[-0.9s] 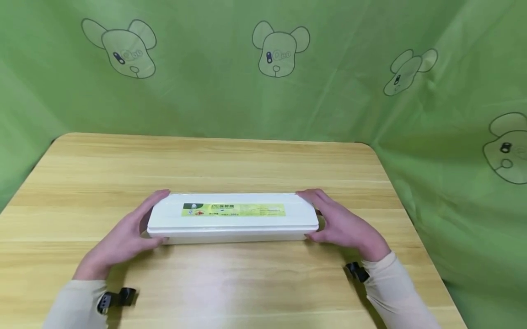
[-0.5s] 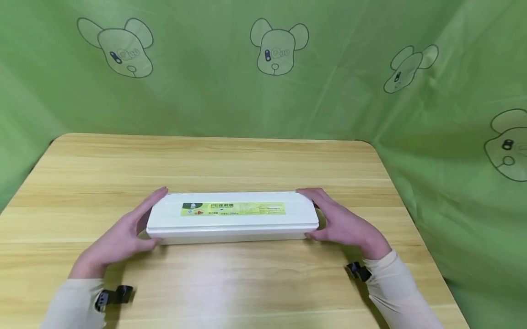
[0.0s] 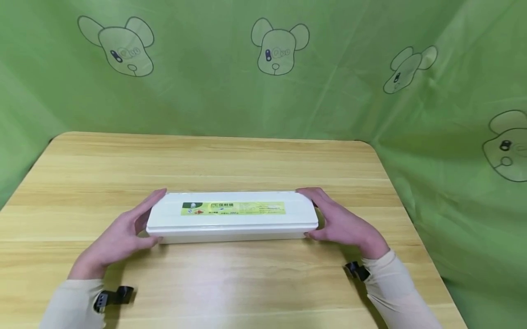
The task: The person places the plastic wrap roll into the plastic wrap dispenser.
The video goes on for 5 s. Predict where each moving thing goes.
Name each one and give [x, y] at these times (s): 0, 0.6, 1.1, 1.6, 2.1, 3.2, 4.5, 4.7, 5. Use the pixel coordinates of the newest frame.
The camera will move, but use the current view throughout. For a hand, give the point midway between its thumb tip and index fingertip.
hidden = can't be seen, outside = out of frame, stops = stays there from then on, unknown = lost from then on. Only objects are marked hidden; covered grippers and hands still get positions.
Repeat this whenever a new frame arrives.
left hand: [178, 214] [179, 213] [180, 213] [178, 204] [180, 209] stops

